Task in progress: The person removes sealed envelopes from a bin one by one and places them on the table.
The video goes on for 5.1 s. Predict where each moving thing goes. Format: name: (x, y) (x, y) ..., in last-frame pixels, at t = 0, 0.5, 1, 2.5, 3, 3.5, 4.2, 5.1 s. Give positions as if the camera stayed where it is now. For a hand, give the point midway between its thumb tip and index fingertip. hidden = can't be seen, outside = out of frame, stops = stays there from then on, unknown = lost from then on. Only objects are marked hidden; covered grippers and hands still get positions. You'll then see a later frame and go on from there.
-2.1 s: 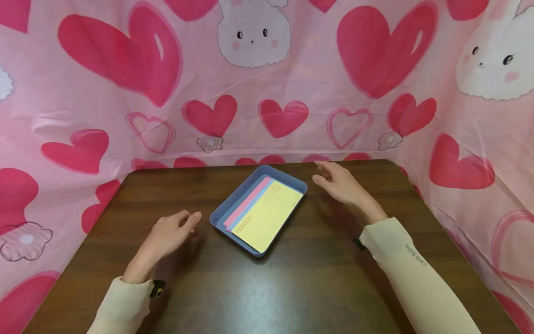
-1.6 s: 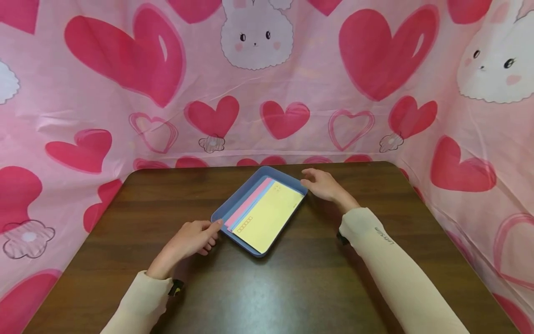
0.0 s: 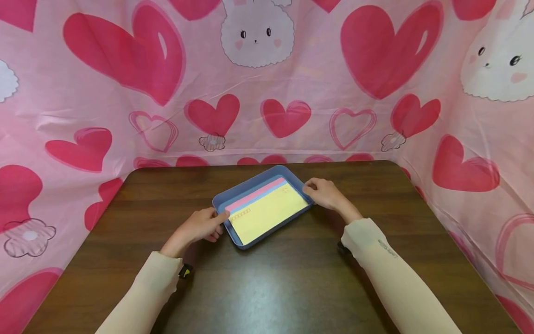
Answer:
blue plastic tray: (263, 206) (266, 204) (270, 202) (289, 208) stops
yellow envelope: (268, 212) (268, 212) (271, 211) (289, 217) stops
left hand: (223, 221) (224, 215) (227, 209) (247, 216) stops
right hand: (305, 188) (307, 191) (311, 196) (332, 208) (332, 195) (315, 202) (314, 203) (320, 207)

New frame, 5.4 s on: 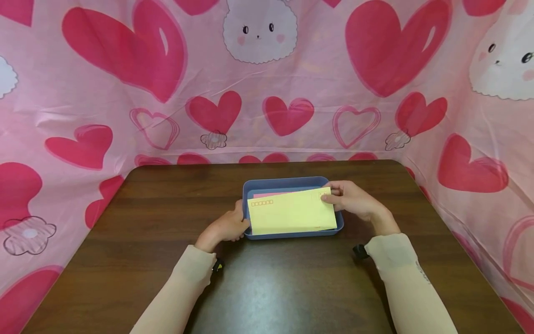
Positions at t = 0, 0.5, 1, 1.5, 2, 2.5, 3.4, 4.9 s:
yellow envelope: (292, 212) (299, 208) (305, 204) (336, 191) (356, 180) (370, 176) (368, 189) (367, 182)
right hand: (321, 199) (325, 192) (332, 187) (363, 175) (384, 168) (399, 165) (398, 179) (392, 179)

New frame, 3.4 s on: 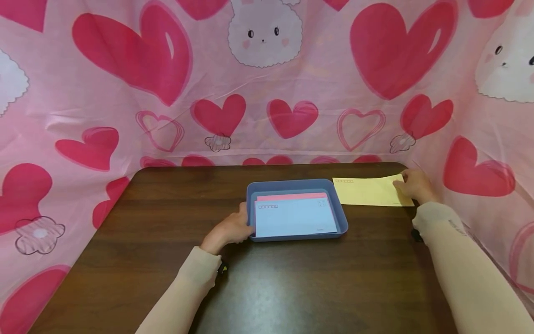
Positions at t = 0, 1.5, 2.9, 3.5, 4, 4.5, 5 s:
right hand: (403, 182) (397, 181) (326, 190) (317, 206) (317, 206) (318, 203) (323, 201)

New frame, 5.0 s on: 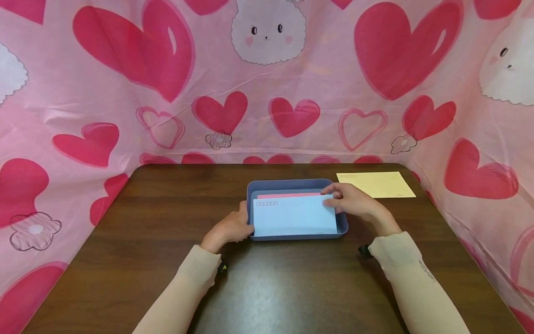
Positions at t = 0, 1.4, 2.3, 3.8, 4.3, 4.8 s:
light blue envelope: (295, 215) (299, 211) (310, 205) (383, 197) (389, 202) (389, 207)
right hand: (324, 200) (329, 195) (341, 188) (419, 187) (424, 192) (422, 195)

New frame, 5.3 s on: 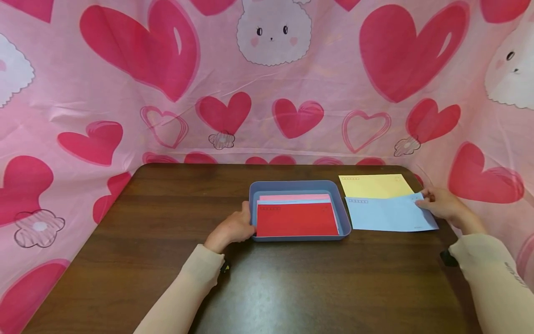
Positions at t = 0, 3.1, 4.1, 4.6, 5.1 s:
right hand: (423, 201) (425, 197) (334, 196) (326, 205) (323, 211)

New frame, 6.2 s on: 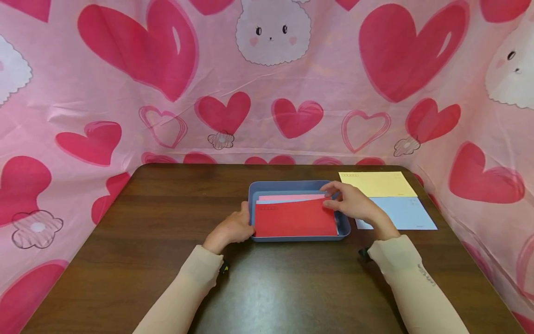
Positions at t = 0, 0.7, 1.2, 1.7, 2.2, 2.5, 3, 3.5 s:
red envelope: (295, 218) (296, 216) (296, 214) (298, 214) (301, 212) (301, 212) (305, 209) (328, 200)
right hand: (323, 199) (328, 208) (328, 205) (329, 203) (331, 201) (331, 202) (336, 197) (363, 191)

